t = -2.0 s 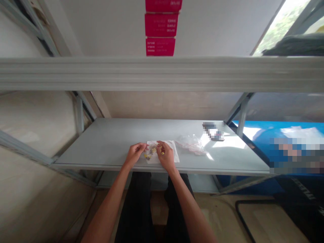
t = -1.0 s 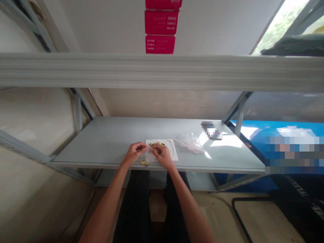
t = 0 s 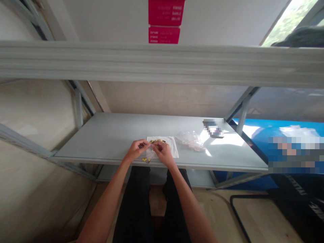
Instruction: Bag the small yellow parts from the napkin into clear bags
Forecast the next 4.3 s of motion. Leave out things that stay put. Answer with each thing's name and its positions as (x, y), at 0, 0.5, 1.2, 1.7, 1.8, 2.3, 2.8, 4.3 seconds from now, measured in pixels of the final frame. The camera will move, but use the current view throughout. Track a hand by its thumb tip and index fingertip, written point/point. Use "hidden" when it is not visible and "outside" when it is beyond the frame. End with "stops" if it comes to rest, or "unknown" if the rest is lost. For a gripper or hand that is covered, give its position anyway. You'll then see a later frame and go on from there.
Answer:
small clear zip bag: (148, 153) (148, 151) (148, 155) (139, 146) (138, 144) hidden hidden (128, 138)
small clear zip bag: hidden hidden hidden hidden hidden hidden (169, 137) (146, 148)
left hand: (150, 145)/(150, 147) (149, 144)/(148, 145) (150, 146)/(150, 147) (138, 136)/(141, 140) (134, 134)/(136, 137) (139, 144)/(138, 136) (141, 137)/(141, 129) (148, 143)/(148, 142)
right hand: (152, 145)/(151, 147) (153, 145)/(152, 149) (152, 146)/(151, 149) (158, 141)/(157, 151) (159, 141)/(158, 151) (177, 136)/(176, 134) (170, 134)/(166, 132) (152, 148)/(148, 148)

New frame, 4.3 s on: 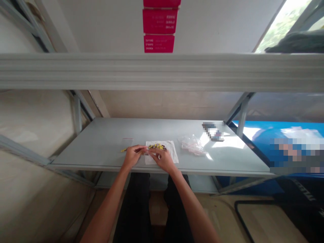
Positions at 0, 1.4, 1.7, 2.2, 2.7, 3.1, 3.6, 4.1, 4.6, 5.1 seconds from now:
right hand: (151, 154)/(147, 154) (155, 152)/(151, 153) (152, 151)/(150, 149) (157, 150)/(152, 147) (154, 150)/(151, 150) (151, 152)/(147, 150) (153, 151)/(150, 150) (150, 151)/(148, 152) (154, 150)/(152, 149) (151, 150)/(150, 151)

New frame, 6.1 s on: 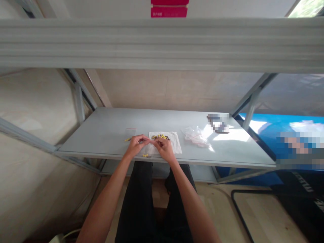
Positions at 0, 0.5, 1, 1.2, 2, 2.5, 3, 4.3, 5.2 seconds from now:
small clear zip bag: (148, 148) (148, 149) (150, 148) (148, 148) (129, 134) stops
small clear zip bag: hidden hidden hidden hidden hidden hidden hidden (140, 136) (146, 142)
left hand: (151, 141)/(150, 142) (151, 142)/(151, 143) (149, 139)/(150, 142) (148, 138)/(150, 141) (124, 123)/(124, 124) (138, 138)/(135, 130) (144, 139)/(143, 131) (146, 136)/(144, 129) (153, 143)/(153, 135)
right hand: (152, 141)/(153, 145) (153, 141)/(155, 147) (154, 140)/(153, 146) (153, 141)/(152, 146) (160, 135)/(154, 142) (184, 134)/(184, 131) (182, 137)/(182, 131) (156, 140)/(153, 139) (153, 142)/(149, 142)

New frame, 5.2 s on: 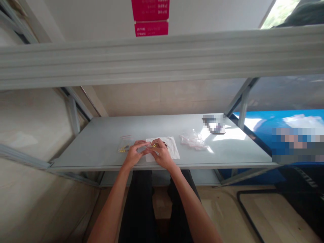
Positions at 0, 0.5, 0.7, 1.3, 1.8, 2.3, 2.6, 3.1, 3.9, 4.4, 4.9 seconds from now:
small clear zip bag: (143, 150) (140, 146) (141, 147) (146, 149) (140, 145) (144, 150) (144, 147) (146, 151) (144, 150) (150, 153) (147, 152)
left hand: (150, 151)/(150, 142) (145, 144)/(144, 139) (146, 145)/(145, 140) (152, 149)/(151, 143) (140, 141)/(143, 139) (146, 145)/(146, 142) (146, 145)/(144, 138) (150, 148)/(149, 140) (145, 144)/(146, 143) (154, 150)/(154, 148) (148, 146)/(148, 145)
right hand: (150, 150)/(146, 150) (160, 147)/(158, 147) (159, 148)/(158, 150) (157, 145)/(155, 146) (160, 144)/(155, 142) (159, 144)/(155, 145) (167, 143)/(164, 143) (161, 148)/(160, 148) (165, 148)/(163, 149) (158, 149)/(157, 150) (162, 149)/(159, 149)

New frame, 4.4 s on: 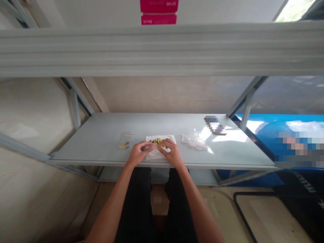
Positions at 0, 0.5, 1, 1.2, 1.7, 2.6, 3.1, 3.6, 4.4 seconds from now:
small clear zip bag: (150, 151) (147, 149) (150, 151) (147, 149) (149, 150) (155, 161) (152, 153) (151, 154) (150, 157)
left hand: (154, 148)/(154, 145) (148, 143)/(148, 142) (155, 147)/(155, 146) (150, 143)/(151, 143) (150, 143)/(150, 143) (145, 141)/(149, 142) (150, 146)/(149, 147) stops
right hand: (158, 147)/(157, 147) (162, 147)/(159, 146) (158, 147)/(155, 147) (161, 145)/(156, 144) (159, 146)/(156, 146) (154, 158)/(160, 163) (153, 147)/(152, 144) (154, 145)/(154, 148) (152, 146)/(152, 149)

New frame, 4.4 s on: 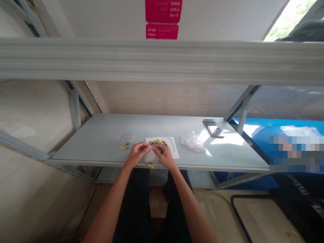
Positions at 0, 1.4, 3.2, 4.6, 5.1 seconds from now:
small clear zip bag: (150, 158) (149, 158) (127, 145) hidden (123, 139)
small clear zip bag: hidden hidden hidden (167, 143) (142, 146)
left hand: (150, 147)/(150, 149) (152, 148)/(150, 150) (125, 137)/(126, 137) (133, 139)/(130, 131) (145, 139)/(146, 142)
right hand: (152, 147)/(152, 151) (152, 149)/(152, 153) (155, 143)/(156, 154) (167, 138)/(164, 140) (159, 140)/(156, 140)

